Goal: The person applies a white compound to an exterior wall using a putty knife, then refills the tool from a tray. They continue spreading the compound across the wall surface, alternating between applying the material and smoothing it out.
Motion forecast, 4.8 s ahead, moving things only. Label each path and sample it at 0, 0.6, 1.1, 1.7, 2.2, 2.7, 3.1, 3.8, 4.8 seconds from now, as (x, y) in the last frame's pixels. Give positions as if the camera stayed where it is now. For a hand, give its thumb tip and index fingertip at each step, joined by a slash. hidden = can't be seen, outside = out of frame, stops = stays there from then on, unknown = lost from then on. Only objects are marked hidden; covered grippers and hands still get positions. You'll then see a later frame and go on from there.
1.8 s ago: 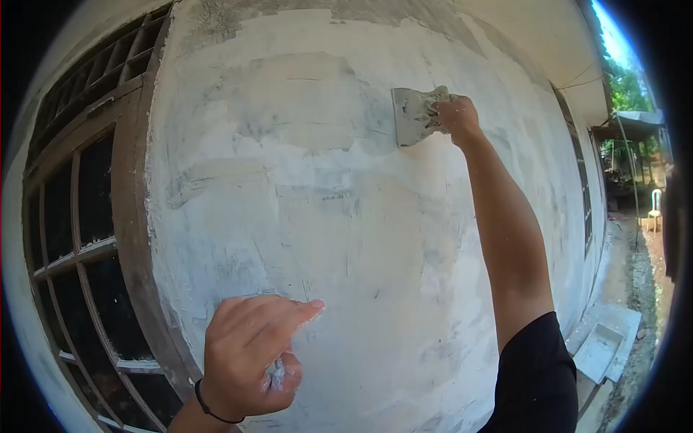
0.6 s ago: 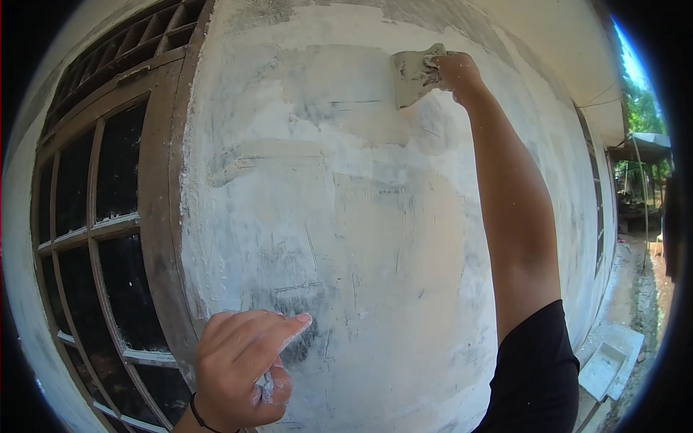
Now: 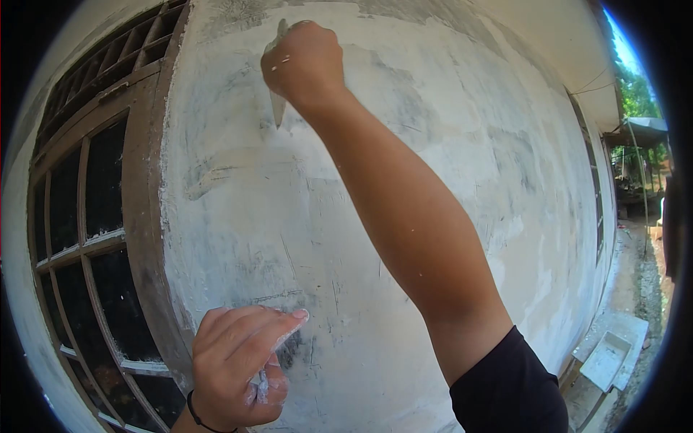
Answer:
red putty knife coated in white compound: (277, 87) (418, 85) (303, 76) (320, 159) (326, 82) (372, 88) (424, 209) (478, 173) (466, 117)
left hand: (268, 365)/(290, 323) (319, 355)/(346, 315) (287, 358)/(311, 316) (282, 356)/(301, 320) (311, 350)/(334, 316) (379, 345)/(405, 306) (514, 294)/(527, 261) (533, 273)/(538, 251) (495, 282)/(508, 258)
right hand: (279, 60)/(285, 60) (436, 72)/(440, 80) (315, 100)/(317, 99) (343, 191)/(338, 187) (353, 95)/(347, 94) (401, 99)/(389, 94) (443, 210)/(439, 208) (487, 190)/(487, 190) (480, 132)/(477, 127)

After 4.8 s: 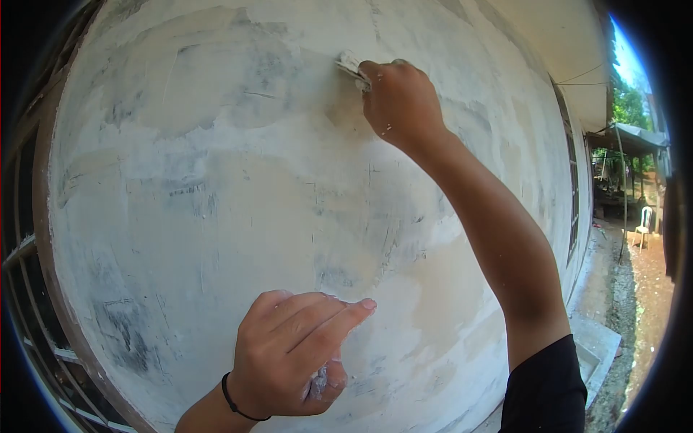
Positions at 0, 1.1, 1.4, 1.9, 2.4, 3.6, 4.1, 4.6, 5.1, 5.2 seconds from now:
red putty knife coated in white compound: (352, 69) (611, 356) (618, 360) (600, 341) (581, 357) (578, 357) (578, 356) (575, 367) (591, 359) (597, 355)
left hand: (323, 349)/(358, 314) (588, 352)/(598, 341) (598, 331)/(605, 327) (580, 317)/(584, 316) (564, 351)/(566, 351) unknown
right hand: (376, 90)/(372, 83) (624, 350)/(621, 347) (627, 356)/(625, 357) (606, 338)/(605, 340) (583, 361)/(583, 358) (581, 362)/(580, 358) (583, 359)/(582, 357) (581, 365)/(579, 366) (596, 356)/(592, 358) (602, 352)/(599, 353)

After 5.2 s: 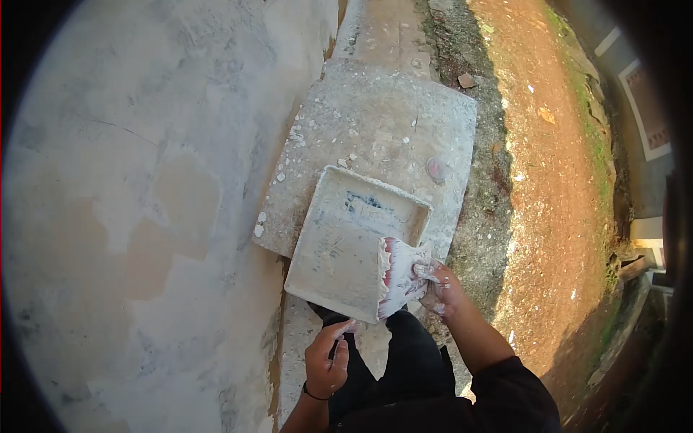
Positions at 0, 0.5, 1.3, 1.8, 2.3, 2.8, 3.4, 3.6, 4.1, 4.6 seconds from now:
red putty knife coated in white compound: (403, 274) outside hidden outside outside outside outside outside outside outside
left hand: (342, 343)/(349, 322) outside unknown
right hand: (420, 267)/(409, 258) outside/(445, 417) unknown

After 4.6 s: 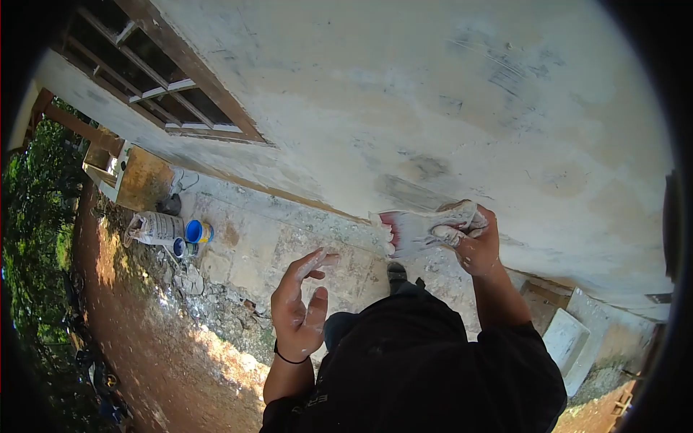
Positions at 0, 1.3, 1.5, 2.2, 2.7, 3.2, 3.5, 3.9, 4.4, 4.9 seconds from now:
red putty knife coated in white compound: (422, 231) (103, 199) (98, 190) (84, 197) (78, 213) (82, 208) (82, 206) (87, 203) (91, 183) (106, 156)
left hand: (329, 290)/(316, 248) (87, 245)/(90, 240) (87, 230)/(90, 225) (74, 217)/(77, 212) (70, 226)/(72, 221) (71, 221)/(72, 217) (71, 218)/(73, 214) (73, 211)/(76, 206) (75, 194)/(77, 189) (86, 168)/(89, 162)
right hand: (438, 234)/(439, 220) (103, 199)/(103, 194) (98, 191)/(98, 186) (83, 197)/(85, 192) (77, 215)/(78, 207) (80, 210)/(82, 205) (81, 207)/(82, 203) (86, 205)/(87, 201) (89, 187)/(91, 183) (105, 160)/(106, 154)

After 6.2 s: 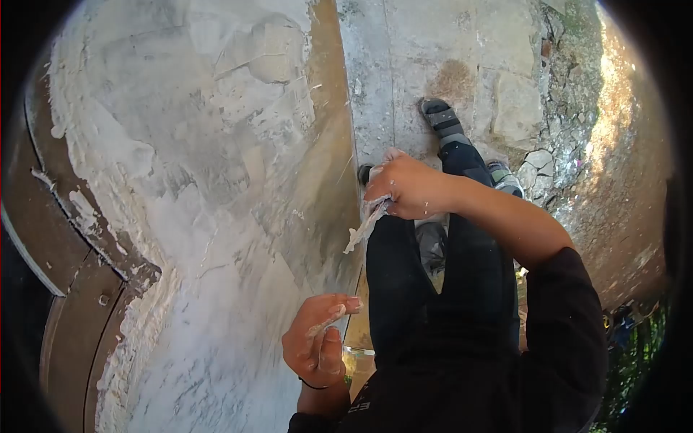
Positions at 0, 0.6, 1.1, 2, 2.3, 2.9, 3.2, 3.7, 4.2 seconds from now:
red putty knife coated in white compound: (369, 222) (300, 167) (316, 140) (301, 215) (307, 179) (311, 227) (307, 160) (296, 198) (296, 193)
left hand: (335, 327)/(340, 297) (348, 234)/(354, 224) (340, 226)/(345, 215) (356, 248)/(360, 235) (350, 247)/(351, 233) (357, 251)/(361, 239) (357, 244)/(360, 230) (357, 245)/(363, 236) (358, 246)/(365, 237)
right hand: (395, 210)/(376, 211) (312, 153)/(302, 150) (335, 137)/(324, 124) (317, 241)/(309, 223) (323, 210)/(319, 187) (336, 238)/(320, 227) (329, 159)/(318, 151) (313, 223)/(305, 206) (314, 186)/(311, 182)

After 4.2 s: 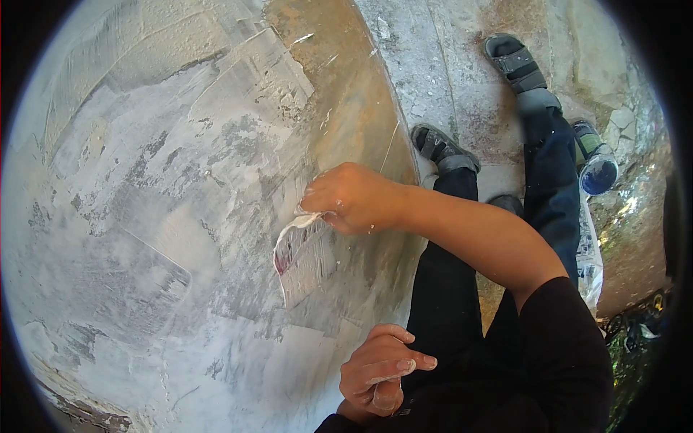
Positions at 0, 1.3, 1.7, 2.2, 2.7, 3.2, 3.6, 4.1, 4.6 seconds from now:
red putty knife coated in white compound: (295, 238) (303, 137) (330, 304) (315, 169) (317, 168) (356, 272) (343, 125) (323, 221) (352, 147)
left hand: (391, 375)/(405, 363) (310, 430)/(280, 407) outside/(301, 413) (341, 403)/(326, 393) (348, 404)/(338, 392) (398, 413)/(394, 400) (395, 346)/(393, 320) (379, 359)/(375, 325) (383, 313)/(375, 275)
right hand: (325, 219)/(318, 214) (348, 149)/(331, 132) (357, 317)/(341, 307) (342, 159)/(336, 150) (338, 205)/(331, 194) (383, 278)/(372, 272) (368, 119)/(357, 106) (345, 255)/(345, 252) (376, 144)/(370, 135)

